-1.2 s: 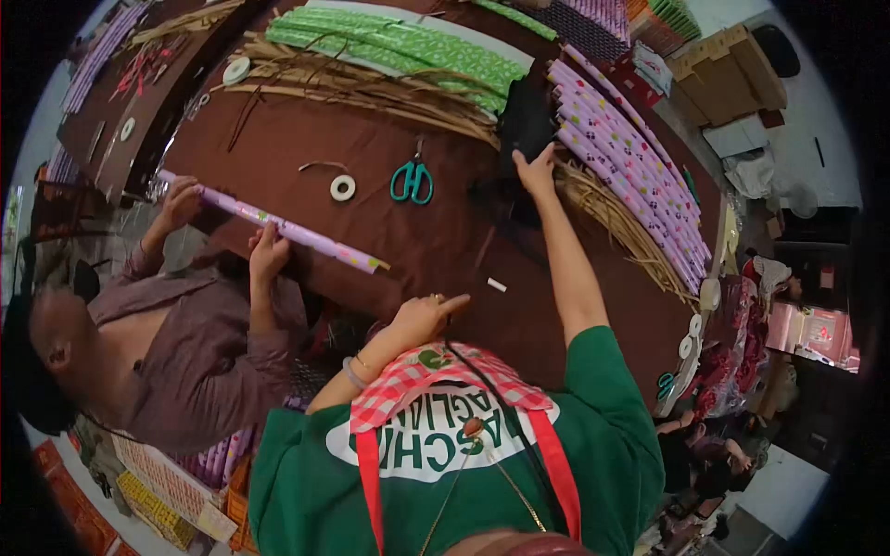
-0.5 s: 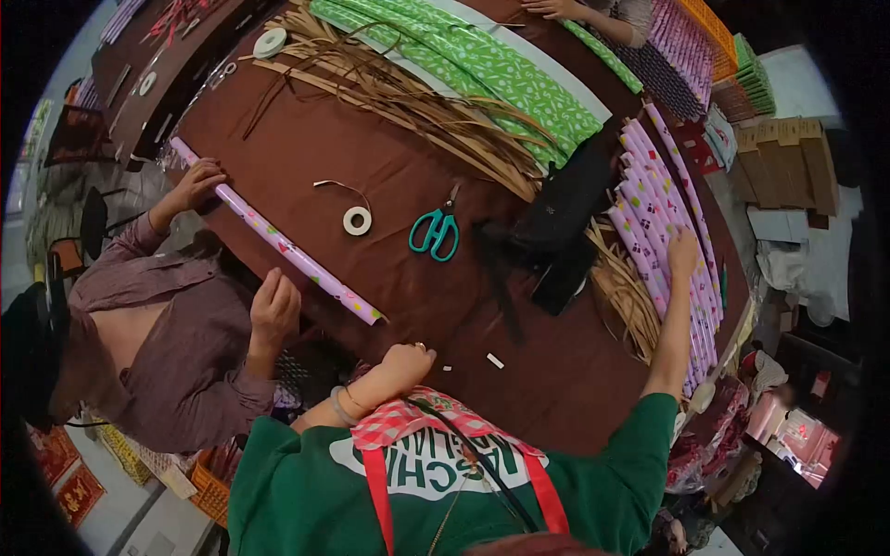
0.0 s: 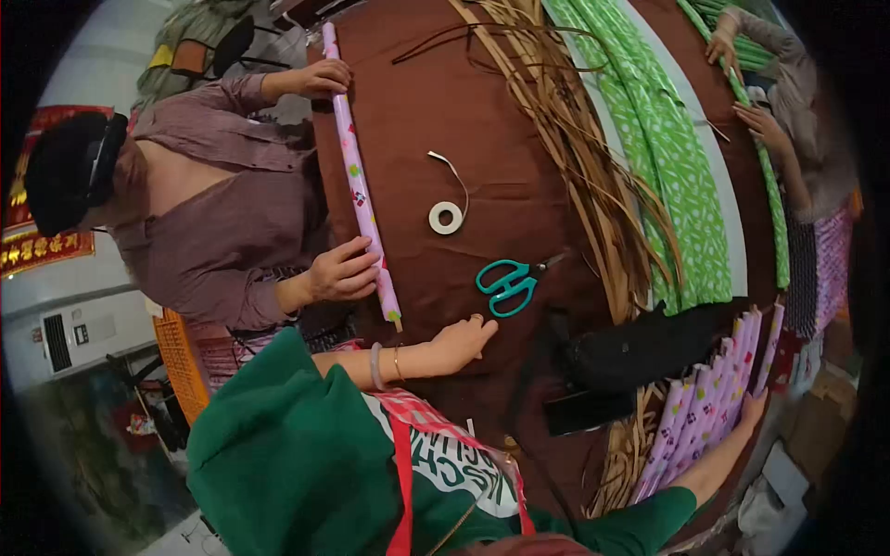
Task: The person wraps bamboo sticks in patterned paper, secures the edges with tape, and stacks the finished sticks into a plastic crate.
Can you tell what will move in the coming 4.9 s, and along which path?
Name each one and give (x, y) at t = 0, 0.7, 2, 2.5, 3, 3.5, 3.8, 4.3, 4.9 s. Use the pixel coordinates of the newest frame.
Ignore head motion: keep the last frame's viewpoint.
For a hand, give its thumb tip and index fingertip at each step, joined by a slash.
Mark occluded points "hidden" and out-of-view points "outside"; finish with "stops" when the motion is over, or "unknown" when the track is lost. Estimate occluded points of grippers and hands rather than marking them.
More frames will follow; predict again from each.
purple patterned paper-wrapped stick: (761, 375) (802, 424) (448, 480) (452, 482) (456, 488) (455, 486) (456, 490) outside (512, 509)
small white tape strip: (470, 427) (470, 427) (470, 427) (470, 427) (470, 427) (470, 427) (470, 427) (470, 427) (420, 406)
left hand: (476, 353)/(484, 332) (483, 349)/(487, 325) (409, 374)/(422, 366) (410, 384)/(420, 378) (418, 387)/(428, 376) (411, 390)/(423, 383) (405, 391)/(416, 387) (419, 413)/(427, 416) (417, 403)/(417, 401)
right hand: (756, 379)/(765, 369) (781, 430)/(802, 416) (432, 476)/(456, 471) (439, 462)/(453, 457) (438, 476)/(452, 479) (459, 493)/(446, 470) (456, 495)/(448, 477) outside (427, 536)/(435, 540)

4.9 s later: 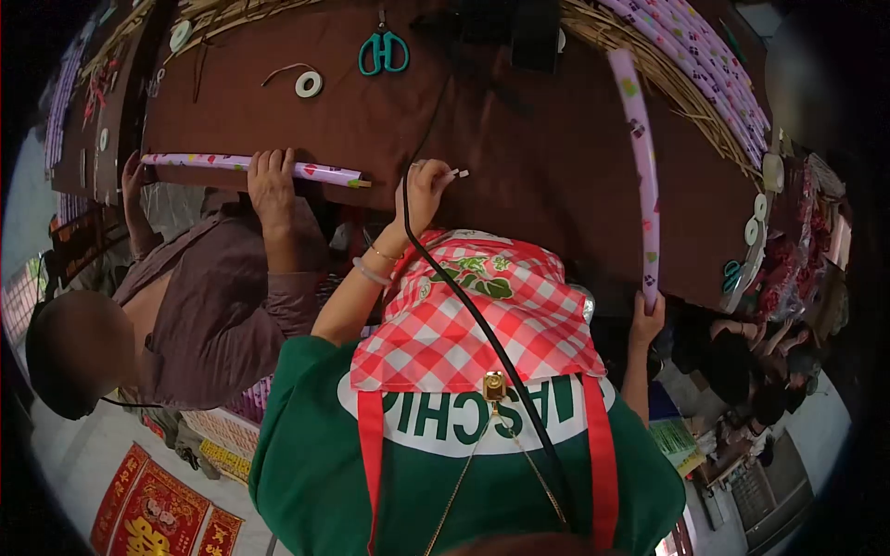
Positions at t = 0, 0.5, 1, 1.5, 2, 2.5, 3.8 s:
purple patterned paper-wrapped stick: (648, 188) (571, 199) (545, 193) (554, 198) (586, 196) (560, 191) (544, 181)
left hand: (453, 175)/(448, 170) (417, 184)/(406, 185) (382, 275)/(376, 280) (385, 243)/(381, 242) (441, 171)/(453, 153) (429, 164)/(449, 145) (393, 139)/(377, 128)
right hand: (640, 291)/(649, 286) (626, 243)/(634, 229) (597, 220)/(606, 201) (598, 221)/(613, 203) (632, 201)/(642, 188) (674, 69)/(680, 57) (599, 183)/(597, 158)

